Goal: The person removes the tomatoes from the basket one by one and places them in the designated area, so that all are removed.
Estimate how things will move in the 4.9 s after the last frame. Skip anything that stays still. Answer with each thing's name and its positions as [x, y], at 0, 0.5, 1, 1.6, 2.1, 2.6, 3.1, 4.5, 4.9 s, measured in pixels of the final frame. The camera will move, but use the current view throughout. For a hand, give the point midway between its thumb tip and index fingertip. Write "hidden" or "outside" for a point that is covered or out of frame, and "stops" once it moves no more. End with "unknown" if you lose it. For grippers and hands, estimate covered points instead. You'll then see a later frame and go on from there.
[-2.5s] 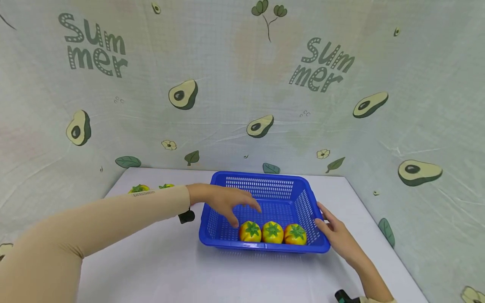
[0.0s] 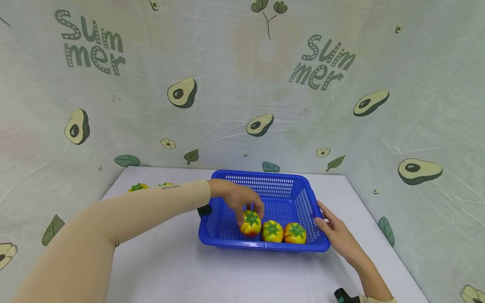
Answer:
yellow-red tomato with green top: [251, 224] [245, 210] [233, 198] [214, 191] [189, 187] [172, 200] [175, 211] [181, 216] [182, 219]
left hand: [252, 226] [247, 212] [235, 199] [216, 191] [189, 187] [171, 200] [175, 211] [180, 217] [178, 211]

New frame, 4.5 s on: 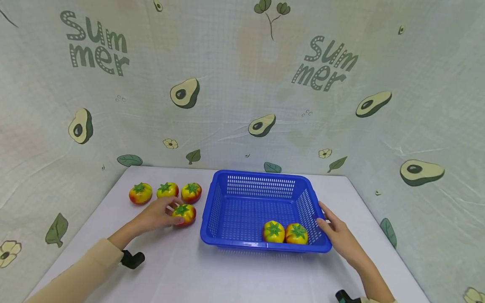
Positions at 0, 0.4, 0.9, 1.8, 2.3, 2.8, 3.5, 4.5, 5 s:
yellow-red tomato with green top: [274, 232] [274, 232] [274, 232] [274, 232] [274, 232] [274, 232] [274, 232] [276, 232] [273, 219]
left hand: [182, 216] [180, 210] [194, 189] [248, 191] [271, 206] [279, 214] [276, 231] [278, 236] [277, 221]

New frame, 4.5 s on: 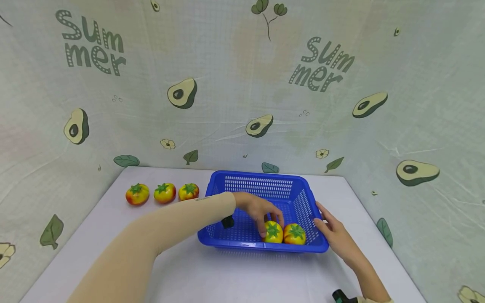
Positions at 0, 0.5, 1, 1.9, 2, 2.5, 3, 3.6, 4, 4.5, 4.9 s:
yellow-red tomato with green top: [274, 232] [271, 219] [256, 204] [211, 189] [206, 190] [184, 192] [165, 198] [157, 205] [155, 210] [155, 214] [155, 215]
left hand: [275, 236] [274, 221] [259, 203] [211, 189] [206, 188] [180, 192] [164, 197] [154, 204] [153, 209] [153, 214] [153, 216]

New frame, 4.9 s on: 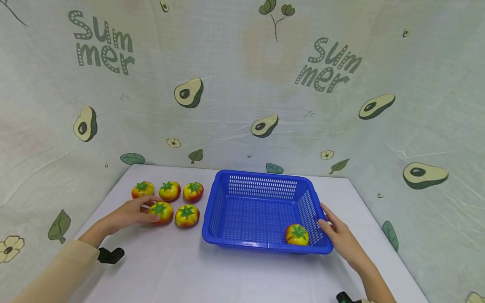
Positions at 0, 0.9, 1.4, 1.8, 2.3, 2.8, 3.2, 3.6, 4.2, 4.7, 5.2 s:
left hand: [158, 213] [156, 212] [156, 203] [169, 194] [196, 184] [241, 182] [272, 186] [289, 197] [301, 218] [302, 232] [302, 238]

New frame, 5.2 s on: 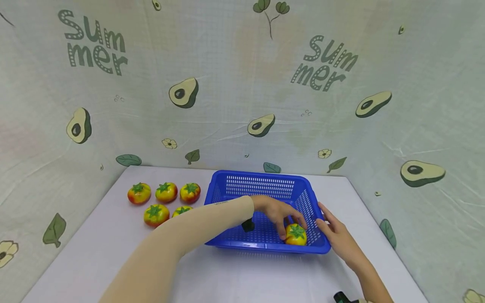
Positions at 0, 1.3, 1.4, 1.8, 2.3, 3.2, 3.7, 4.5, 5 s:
yellow-red tomato with green top: [296, 235] [282, 218] [280, 216] [273, 204] [254, 191] [217, 179] [187, 182] [139, 190] [127, 201]
left hand: [299, 238] [285, 220] [283, 217] [275, 205] [256, 191] [218, 179] [184, 181] [134, 189] [121, 201]

